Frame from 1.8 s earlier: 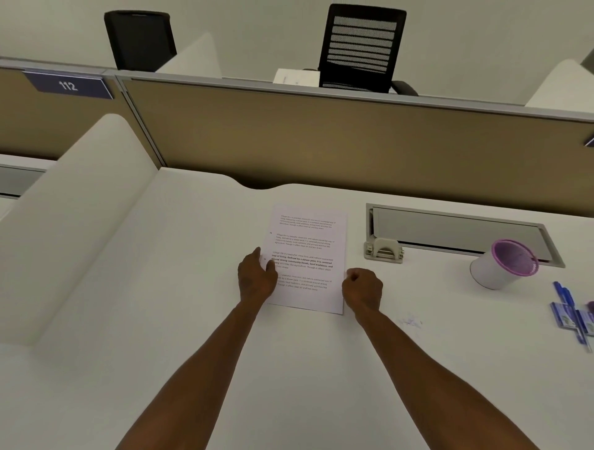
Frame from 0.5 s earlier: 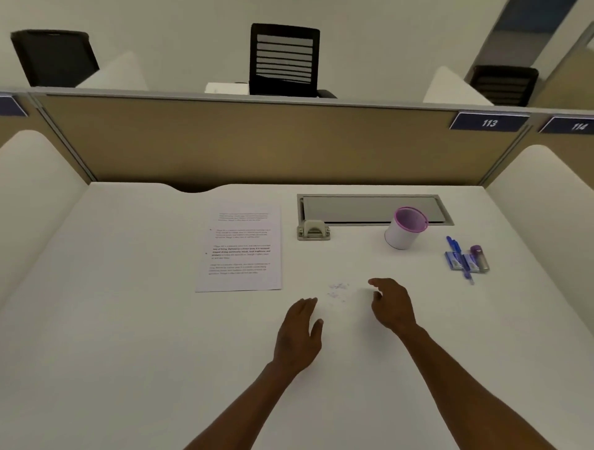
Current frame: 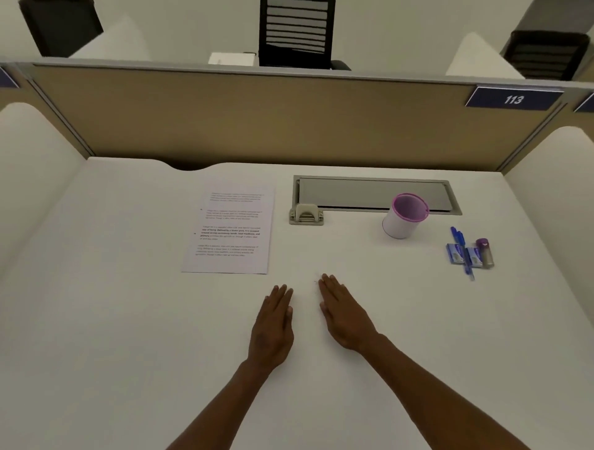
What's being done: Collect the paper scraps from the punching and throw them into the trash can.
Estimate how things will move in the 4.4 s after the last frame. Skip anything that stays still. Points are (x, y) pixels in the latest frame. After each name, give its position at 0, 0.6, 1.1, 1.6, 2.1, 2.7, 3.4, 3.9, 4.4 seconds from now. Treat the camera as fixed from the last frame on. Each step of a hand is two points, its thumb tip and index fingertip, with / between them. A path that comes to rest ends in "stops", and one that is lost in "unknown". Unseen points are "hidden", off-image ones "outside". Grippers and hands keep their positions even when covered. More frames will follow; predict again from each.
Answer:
pile of punched paper scraps: (317, 283) (322, 284) (323, 289) (323, 294) (321, 295) (320, 296) (374, 251) (417, 196) (408, 216)
left hand: (288, 307)/(289, 288) (297, 312)/(296, 291) (318, 303)/(303, 274) (325, 310)/(316, 283) (312, 298)/(314, 285) (314, 291)/(320, 297) (367, 250)/(372, 252) (411, 194)/(414, 197) (410, 197)/(406, 199)
right hand: (323, 303)/(322, 278) (308, 321)/(330, 260) (323, 301)/(315, 281) (335, 308)/(330, 290) (337, 301)/(326, 286) (327, 296)/(322, 301) (378, 253)/(376, 250) (420, 196)/(419, 196) (407, 204)/(410, 201)

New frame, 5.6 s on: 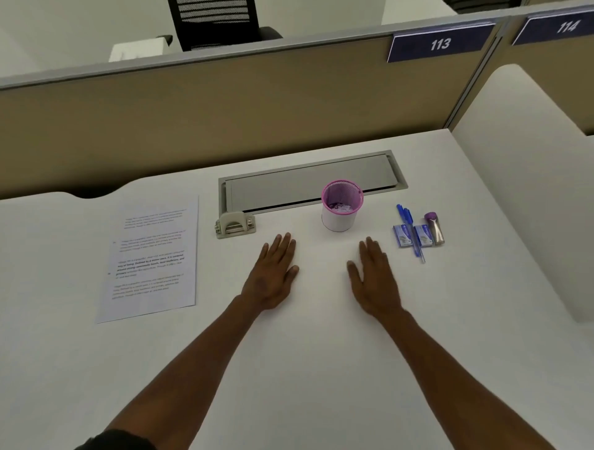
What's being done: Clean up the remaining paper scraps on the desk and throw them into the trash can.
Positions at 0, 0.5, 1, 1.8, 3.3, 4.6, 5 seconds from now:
left hand: (293, 265)/(291, 240) (252, 310)/(248, 284) (239, 324)/(230, 297) (259, 359)/(243, 329) (249, 349)/(239, 317) (230, 351)/(213, 320) (230, 353)/(214, 322)
right hand: (352, 264)/(363, 245) (319, 284)/(335, 256) (266, 305)/(267, 276) (275, 339)/(284, 305) (264, 339)/(270, 308) (270, 339)/(265, 344) (270, 319)/(268, 312)

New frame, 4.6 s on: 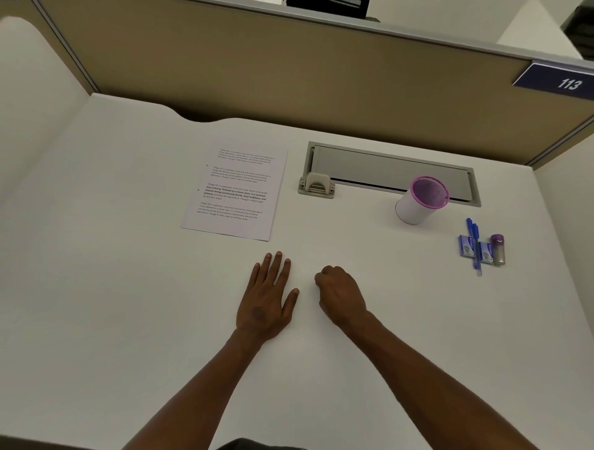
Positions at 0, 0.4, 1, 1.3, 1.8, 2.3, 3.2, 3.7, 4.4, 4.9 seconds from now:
pinch of paper scraps: hidden (340, 270) (444, 180) (426, 188) hidden hidden hidden hidden hidden hidden
right hand: (332, 290)/(326, 293) (340, 273)/(341, 266) (443, 180)/(445, 174) (426, 194)/(429, 186) (427, 189)/(431, 181) (446, 188)/(445, 181) (331, 270)/(332, 260) (337, 273)/(334, 258) (327, 281)/(342, 259) (351, 282)/(372, 265)

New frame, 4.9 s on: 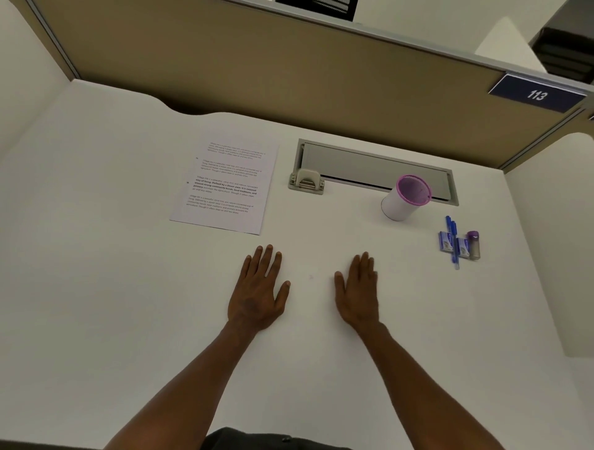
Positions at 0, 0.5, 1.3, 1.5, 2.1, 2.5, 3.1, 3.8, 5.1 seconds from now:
right hand: (340, 275)/(360, 259) (321, 291)/(351, 271) (338, 283)/(332, 265) (321, 290)/(317, 269) (315, 292)/(312, 281) (316, 284)/(308, 284) (318, 280)/(321, 274) (426, 184)/(425, 177) (393, 186)/(391, 193)

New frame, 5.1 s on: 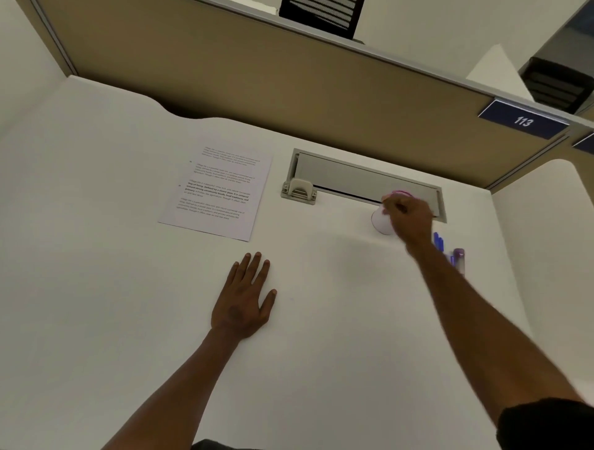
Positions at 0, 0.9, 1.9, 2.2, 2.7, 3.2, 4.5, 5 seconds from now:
few white punched paper dots: hidden hidden hidden hidden hidden (239, 381) outside outside
left hand: (271, 290)/(264, 260) (176, 349)/(164, 315) (124, 414)/(87, 400) outside outside outside outside unknown
right hand: (384, 201)/(381, 208) (280, 298)/(299, 273) (271, 317)/(272, 290) (243, 375)/(241, 337) (247, 353)/(242, 325) (259, 359)/(262, 328) outside/(199, 434) unknown

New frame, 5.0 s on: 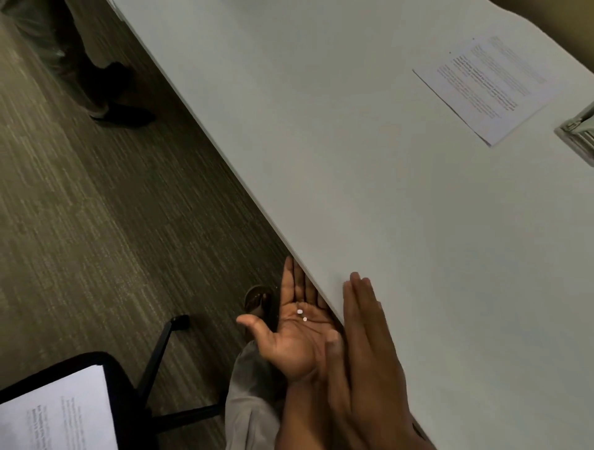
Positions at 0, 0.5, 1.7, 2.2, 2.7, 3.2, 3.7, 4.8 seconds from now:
few white punched paper dots: (279, 309) (264, 313) outside hidden hidden hidden hidden hidden

